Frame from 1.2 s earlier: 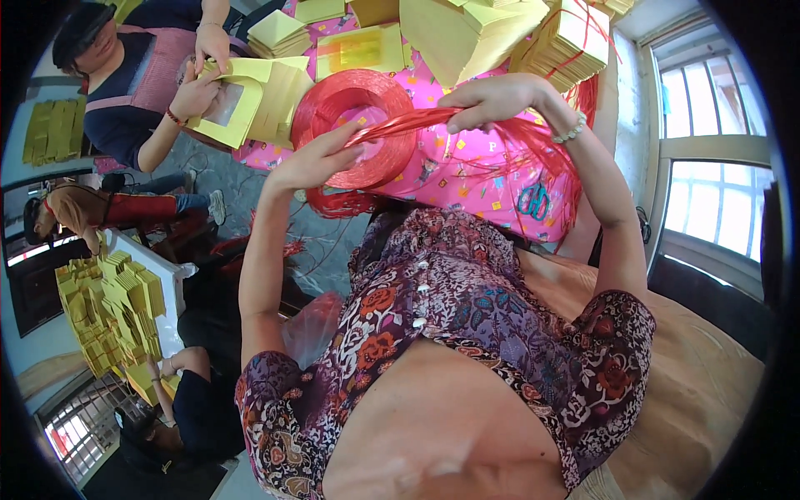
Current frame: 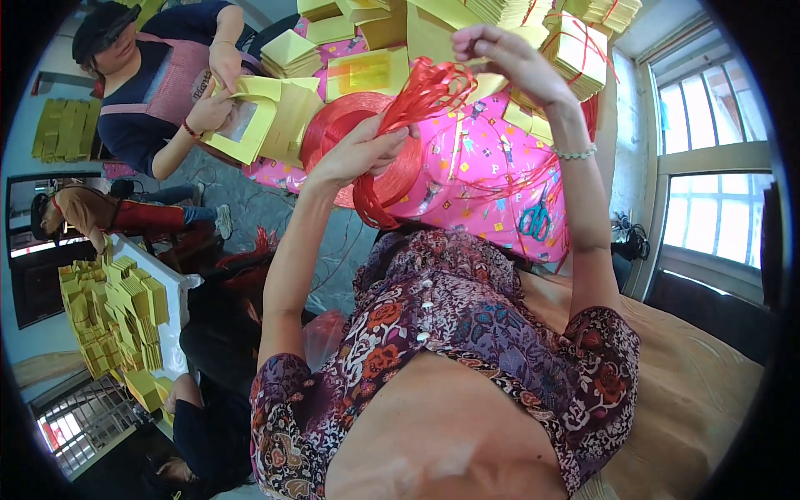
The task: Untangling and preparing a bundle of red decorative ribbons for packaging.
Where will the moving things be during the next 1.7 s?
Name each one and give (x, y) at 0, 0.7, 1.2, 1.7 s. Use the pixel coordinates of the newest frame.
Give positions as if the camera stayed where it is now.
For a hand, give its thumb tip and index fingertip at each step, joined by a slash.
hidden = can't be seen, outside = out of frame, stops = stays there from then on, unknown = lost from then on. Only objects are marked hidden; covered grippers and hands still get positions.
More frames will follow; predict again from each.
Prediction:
bundle of red ribbons: (394, 120) (401, 116) (419, 117) (385, 120)
left hand: (407, 134)/(416, 139) (412, 121)/(419, 123) (432, 125)/(441, 140) (401, 115)/(407, 127)
right hand: (477, 48)/(457, 41) (441, 60)/(427, 63) (435, 49)/(425, 47) (453, 48)/(431, 49)

